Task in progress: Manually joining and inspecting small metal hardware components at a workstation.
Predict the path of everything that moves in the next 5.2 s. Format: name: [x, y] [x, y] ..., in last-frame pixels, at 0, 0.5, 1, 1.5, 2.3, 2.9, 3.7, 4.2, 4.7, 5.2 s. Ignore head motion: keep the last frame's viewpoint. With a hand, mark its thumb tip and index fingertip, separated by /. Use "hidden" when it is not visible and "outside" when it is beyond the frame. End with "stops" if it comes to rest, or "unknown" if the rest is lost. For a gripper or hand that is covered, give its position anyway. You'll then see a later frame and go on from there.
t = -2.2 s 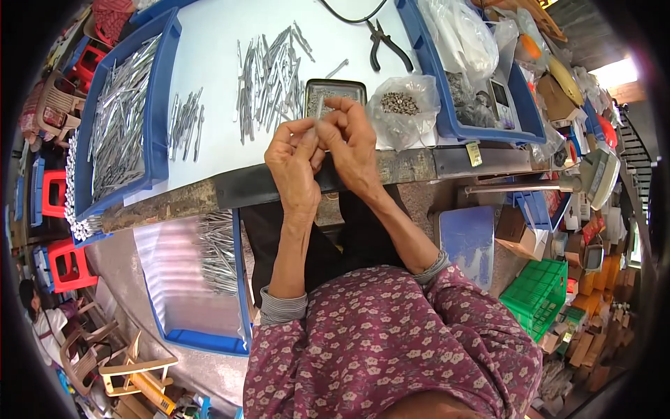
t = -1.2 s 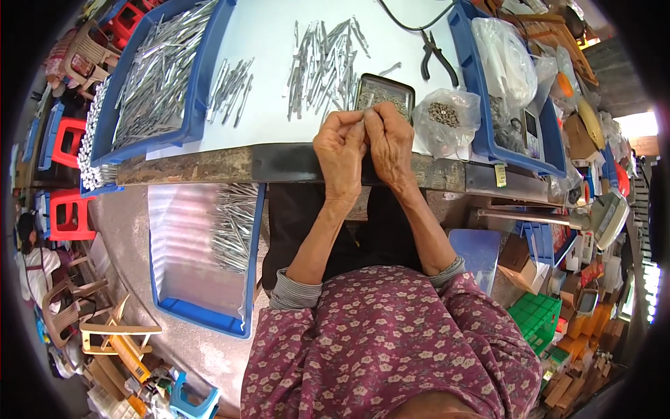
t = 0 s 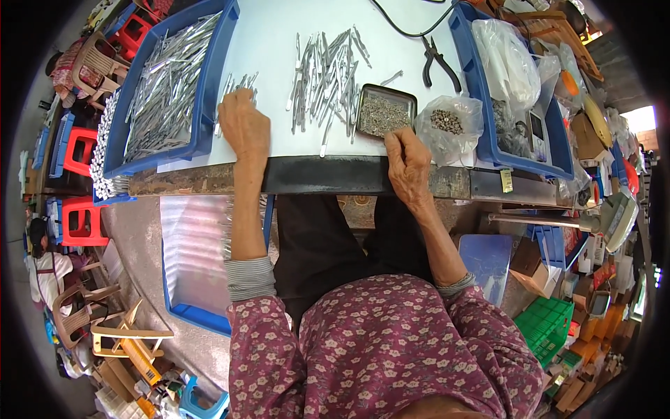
thin silver metal strip: hidden hidden hidden [275, 86] [376, 95] [379, 96] [376, 97] [370, 104] [379, 111] [383, 115]
left hand: [248, 105]/[251, 95] [277, 102]/[276, 90] [275, 106]/[274, 89] [271, 103]/[270, 81] [374, 107]/[373, 97] [381, 105]/[381, 95] [385, 107]/[382, 96] [372, 109]/[380, 103] [376, 118]/[380, 112] [379, 122]/[384, 114]
right hand: [389, 137]/[393, 142] [390, 139]/[393, 145] [402, 126]/[402, 123] [389, 123]/[391, 121] [392, 116]/[395, 113] [396, 115]/[395, 110] [392, 111]/[395, 110] [398, 110]/[400, 110] [396, 116]/[391, 109] [394, 118]/[392, 110]

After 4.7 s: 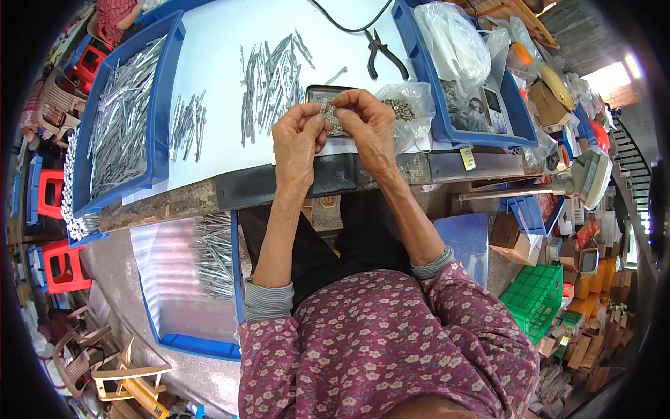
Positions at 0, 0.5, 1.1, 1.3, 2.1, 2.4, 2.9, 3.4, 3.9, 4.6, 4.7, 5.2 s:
thin silver metal strip: [325, 110] [329, 113] [331, 115] [330, 113] [332, 120] [333, 122] [335, 124] [328, 128] stops
left hand: [322, 118]/[327, 111] [326, 122]/[330, 113] [325, 122]/[331, 116] [324, 121]/[329, 116] [330, 126]/[330, 121] [330, 129]/[331, 126] [329, 130]/[332, 129] [326, 131]/[328, 129] [334, 136]/[333, 133] [330, 136]/[329, 130] stops
right hand: [342, 113]/[336, 106] [341, 114]/[337, 107] [343, 116]/[343, 111] [343, 117]/[343, 112] [340, 120]/[342, 114] [342, 120]/[345, 115] [344, 126]/[346, 105] [370, 126]/[365, 104] [387, 112]/[388, 107] [394, 108]/[398, 106] [399, 107]/[401, 106] [343, 131]/[344, 122]

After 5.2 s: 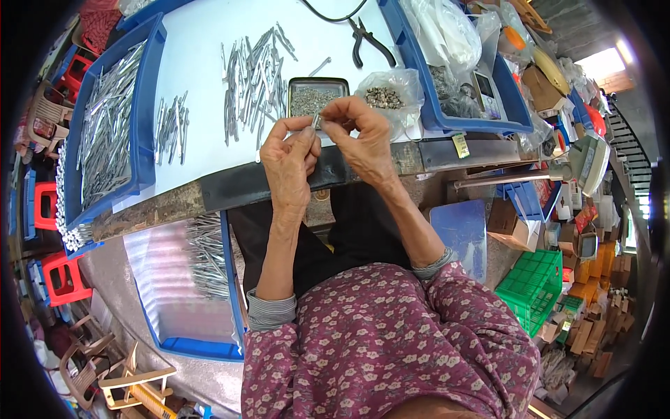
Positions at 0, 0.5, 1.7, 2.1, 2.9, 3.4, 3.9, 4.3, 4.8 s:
thin silver metal strip: [315, 123] [309, 124] [294, 123] [295, 126] [288, 129] [297, 128] [303, 129] [304, 130] [317, 65]
left hand: [311, 129]/[313, 124] [306, 130]/[308, 124] [291, 130]/[294, 127] [294, 130]/[295, 128] [286, 129]/[288, 126] [294, 131]/[295, 127] [300, 133]/[302, 128] [300, 134]/[305, 128] [312, 78]/[312, 65]
right hand: [326, 123]/[327, 114] [318, 127]/[321, 115] [303, 124]/[305, 111] [308, 111]/[303, 107] [292, 126]/[297, 123] [306, 126]/[307, 132] [315, 124]/[314, 129] [314, 127]/[315, 131] [319, 139]/[320, 137]

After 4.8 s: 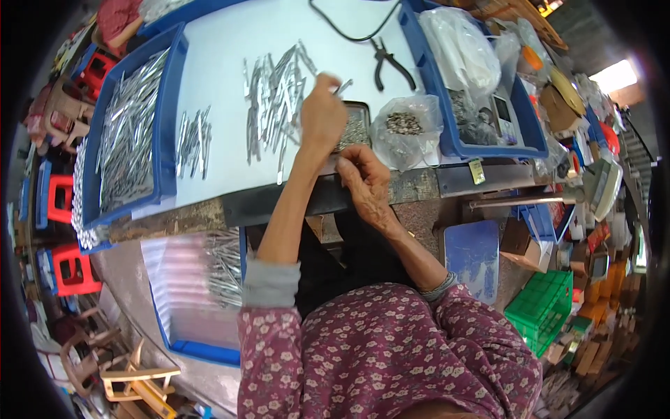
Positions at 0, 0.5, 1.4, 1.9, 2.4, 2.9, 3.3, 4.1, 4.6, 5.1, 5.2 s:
thin silver metal strip: [341, 88] [362, 84] stops
thin silver metal strip: hidden hidden hidden [286, 138] [315, 114] [306, 123] [308, 129] [329, 115] [329, 118] [327, 122] [327, 126]
left hand: [336, 101]/[336, 88] [326, 95]/[330, 80] [281, 151]/[276, 134] [285, 150]/[282, 135] [310, 135]/[313, 125] [298, 143]/[300, 128] [301, 143]/[302, 129] [328, 130]/[329, 121] [328, 134]/[332, 126] [327, 142]/[327, 129] [328, 143]/[329, 129]
right hand: [341, 163]/[342, 161] [343, 163]/[344, 163] [339, 139]/[340, 133] [340, 134]/[345, 131] [343, 131]/[346, 126] [336, 136]/[338, 133] [337, 133]/[341, 131] [340, 131]/[339, 132] [345, 126]/[343, 129] [344, 129]/[343, 126] [344, 127]/[342, 122]

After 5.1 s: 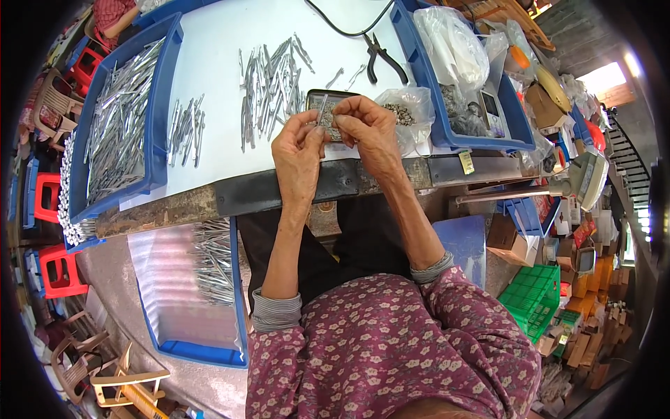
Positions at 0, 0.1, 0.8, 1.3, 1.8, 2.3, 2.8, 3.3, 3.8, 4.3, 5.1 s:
thin silver metal strip: [321, 110] [322, 114] [332, 121] [330, 122] [328, 122] [328, 122] [330, 123] [330, 121] [330, 123] [331, 126] [328, 133]
left hand: [321, 129]/[322, 117] [323, 131]/[323, 117] [328, 140]/[331, 124] [326, 139]/[329, 127] [326, 139]/[330, 127] [323, 137]/[328, 133] [325, 139]/[330, 136] [324, 137]/[328, 136] [327, 135]/[328, 134] [327, 137]/[327, 138] [324, 137]/[330, 139]
right hand: [339, 116]/[337, 114] [339, 115]/[337, 111] [338, 119]/[332, 112] [335, 121]/[331, 115] [336, 125]/[332, 114] [339, 129]/[337, 105] [338, 132]/[339, 108] [340, 131]/[340, 108] [337, 131]/[339, 108] [335, 131]/[336, 108] [386, 114]/[382, 105]

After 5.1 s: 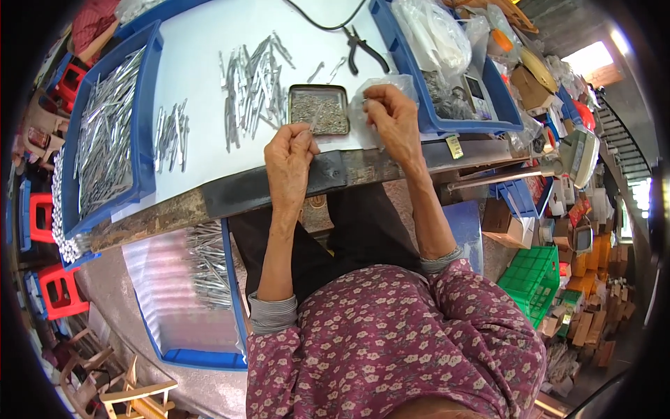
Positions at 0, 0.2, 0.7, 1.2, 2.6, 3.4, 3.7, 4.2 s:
thin silver metal strip: [312, 127] [317, 129] [322, 121] [319, 121] [312, 123] [314, 117] [319, 108] [311, 116]
left hand: [308, 131]/[314, 132] [317, 134]/[318, 133] [317, 138]/[315, 131] [315, 138]/[315, 133] [306, 138]/[307, 132] [308, 129]/[306, 124] [313, 123]/[315, 118] [302, 132]/[304, 125]
right hand: [369, 103]/[364, 96] [387, 107]/[384, 99] [369, 106]/[370, 101] [379, 101]/[381, 100] [319, 134]/[319, 125] [321, 123]/[325, 107] [327, 115]/[326, 100] [319, 122]/[318, 105]

